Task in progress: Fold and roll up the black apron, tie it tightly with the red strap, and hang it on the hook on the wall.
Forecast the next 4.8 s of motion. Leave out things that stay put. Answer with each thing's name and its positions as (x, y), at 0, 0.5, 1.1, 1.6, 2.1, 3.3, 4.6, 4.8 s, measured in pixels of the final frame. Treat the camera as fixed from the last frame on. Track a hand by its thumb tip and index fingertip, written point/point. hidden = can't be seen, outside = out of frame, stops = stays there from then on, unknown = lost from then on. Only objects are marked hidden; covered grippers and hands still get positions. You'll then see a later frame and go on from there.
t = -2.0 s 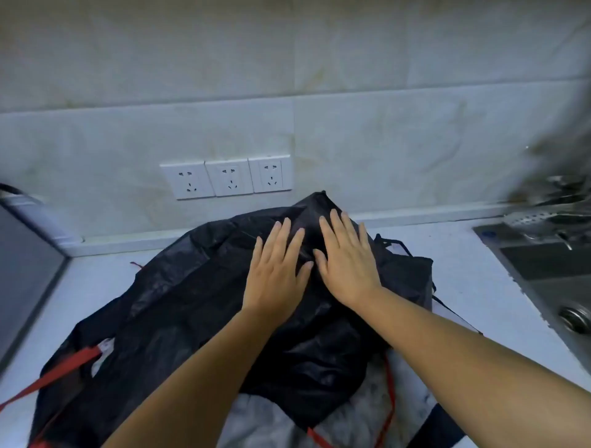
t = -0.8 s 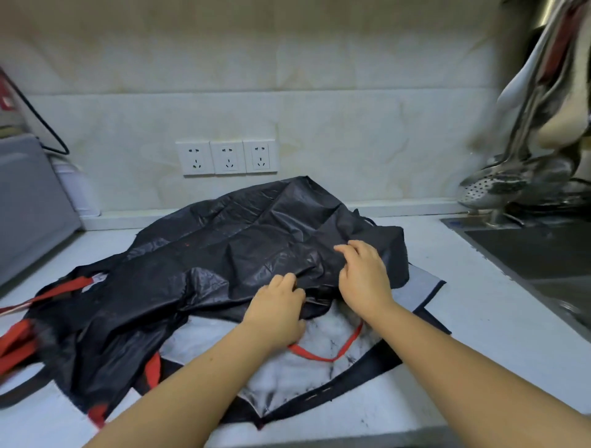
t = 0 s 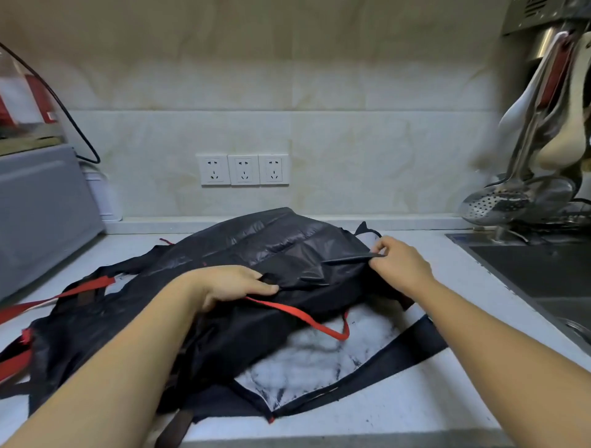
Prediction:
black apron with red straps and red pockets: (235, 282) (241, 280) (260, 288) (272, 291) (261, 292) (249, 292) (246, 303) (248, 310)
left hand: (278, 287)/(278, 298) (238, 273)/(243, 272) (256, 272)/(246, 282) (266, 285)/(263, 274) (352, 328)/(339, 298) (264, 316)/(288, 309) (166, 286)/(115, 259) (219, 292)/(201, 277)
right hand: (375, 263)/(373, 259) (403, 287)/(386, 268) (405, 264)/(423, 285) (411, 270)/(423, 288) (415, 277)/(418, 287) (307, 290)/(302, 275) (277, 322)/(274, 295) (264, 338)/(265, 306)

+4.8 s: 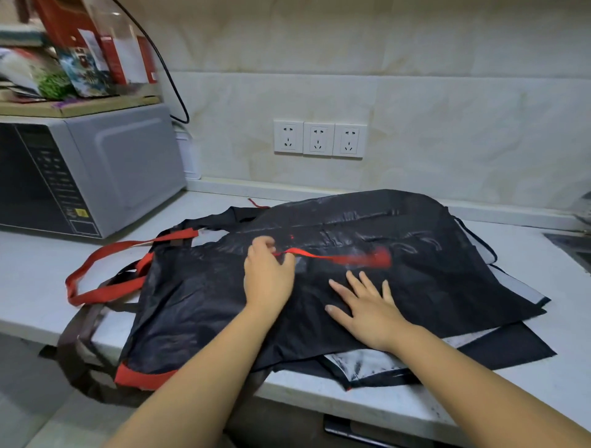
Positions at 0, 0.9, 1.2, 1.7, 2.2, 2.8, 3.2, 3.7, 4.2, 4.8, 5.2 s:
black apron with red straps and red pockets: (314, 277) (310, 272) (318, 272) (320, 274) (306, 272) (306, 282) (304, 276) (308, 280) (310, 280) (324, 283) (306, 289)
left hand: (289, 256)/(273, 239) (336, 306)/(328, 283) (337, 306)/(328, 279) (365, 274)/(359, 256) (370, 260)/(359, 239) (334, 242)/(329, 250) (357, 242)/(348, 272) (356, 258)/(355, 244) (372, 274)/(360, 281) (325, 265)/(306, 235) (237, 262)/(212, 240)
right hand: (328, 306)/(329, 277) (347, 292)/(347, 273) (388, 285)/(396, 265) (404, 259)/(405, 253) (359, 207)/(352, 190) (374, 259)/(375, 248) (372, 231)/(363, 205) (376, 234)/(366, 224) (393, 255)/(401, 265) (341, 254)/(341, 234) (329, 264)/(336, 246)

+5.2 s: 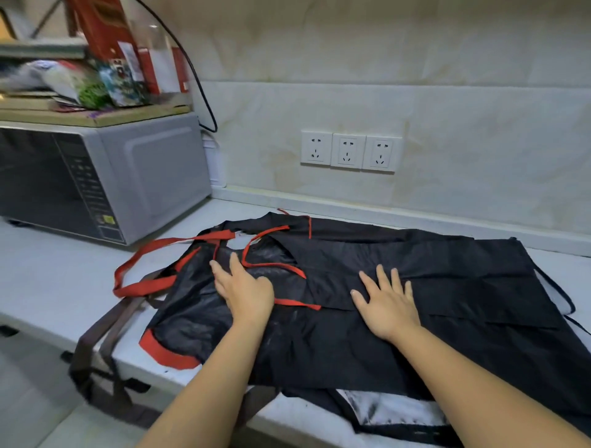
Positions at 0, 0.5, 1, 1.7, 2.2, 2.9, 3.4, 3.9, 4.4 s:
black apron with red straps and red pockets: (328, 314) (334, 315) (338, 317) (347, 309) (339, 325) (349, 326) (352, 326) (342, 328) (326, 331)
left hand: (255, 280)/(231, 254) (249, 265)/(245, 263) (186, 254)/(176, 229) (348, 301)/(343, 292) (322, 273)/(312, 299) (341, 297)/(341, 279) (343, 297)/(341, 278) (322, 286)/(322, 273) (247, 280)/(232, 262)
right hand: (354, 288)/(362, 268) (354, 288)/(362, 269) (354, 288)/(361, 269) (370, 257)/(360, 240) (403, 304)/(388, 298) (381, 289)/(396, 269) (458, 287)/(487, 278) (334, 288)/(338, 269) (324, 294)/(329, 274)

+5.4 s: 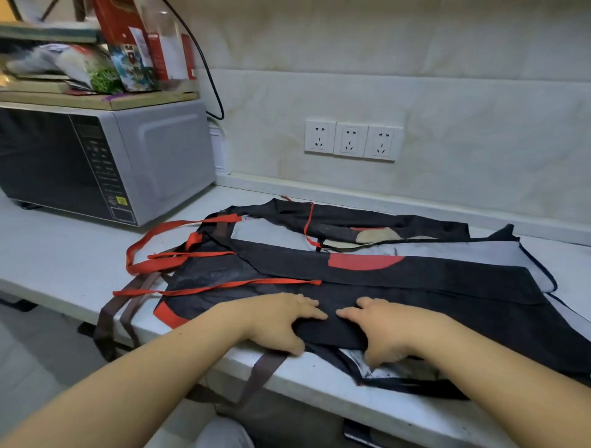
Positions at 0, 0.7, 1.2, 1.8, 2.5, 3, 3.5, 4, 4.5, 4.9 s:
black apron with red straps and red pockets: (351, 296) (351, 279) (355, 278) (349, 279) (347, 279) (349, 277) (349, 278) (344, 276) (337, 277) (337, 276)
left hand: (301, 346)/(330, 312) (289, 265)/(295, 257) (361, 293)/(360, 275) (376, 297)/(374, 276) (472, 301)/(475, 284) (488, 308)/(487, 289) (439, 303)/(445, 286) (244, 280)/(260, 270) (172, 266)/(183, 254) (137, 234)/(148, 228)
right hand: (365, 359)/(336, 308) (389, 291)/(401, 293) (385, 274)/(399, 273) (386, 282)/(400, 267) (549, 289)/(567, 276) (558, 300)/(575, 311) (472, 284)/(482, 273) (284, 277)/(286, 257) (284, 280)/(285, 262) (284, 281)/(285, 262)

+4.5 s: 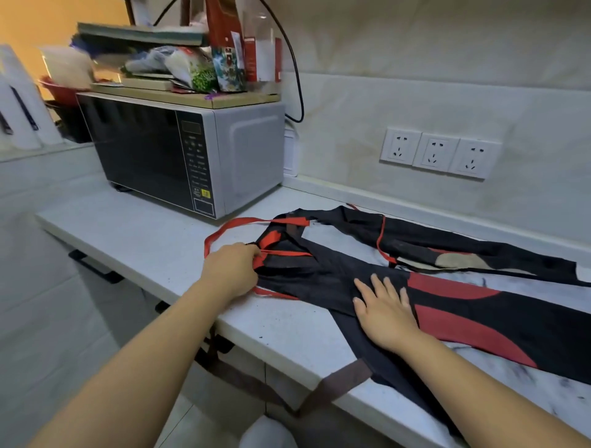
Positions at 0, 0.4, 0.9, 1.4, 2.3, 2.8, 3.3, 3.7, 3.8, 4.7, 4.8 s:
left hand: (250, 263)/(259, 252) (223, 227)/(231, 223) (243, 231)/(248, 213) (345, 295)/(345, 276) outside outside outside outside outside outside outside
right hand: (358, 294)/(357, 275) (358, 295)/(357, 275) (358, 294)/(358, 275) (378, 294)/(380, 277) outside outside outside outside outside outside outside

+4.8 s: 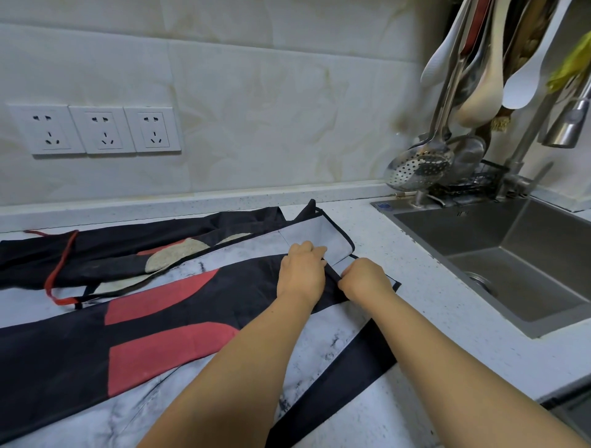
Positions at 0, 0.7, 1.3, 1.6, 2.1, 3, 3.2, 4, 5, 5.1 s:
black apron with red straps and red pockets: (143, 328) (144, 328) (140, 328) (143, 328) (138, 327) (130, 326) (128, 330) (120, 330) stops
left hand: (319, 254)/(322, 248) (315, 253)/(309, 261) (310, 261)/(312, 252) (312, 263)/(310, 263) (307, 263)/(305, 253) (291, 264)/(298, 259) (288, 272)/(306, 273) (278, 278)/(290, 268) (265, 277)/(277, 262) (264, 276)/(277, 258)
right hand: (351, 282)/(351, 282) (342, 282)/(344, 285) (329, 280)/(326, 279) (319, 282)/(313, 284) (317, 281)/(320, 277) (307, 279)/(310, 280) (308, 274)/(302, 272) (293, 274)/(296, 276) (283, 280)/(287, 283) (282, 282)/(287, 288)

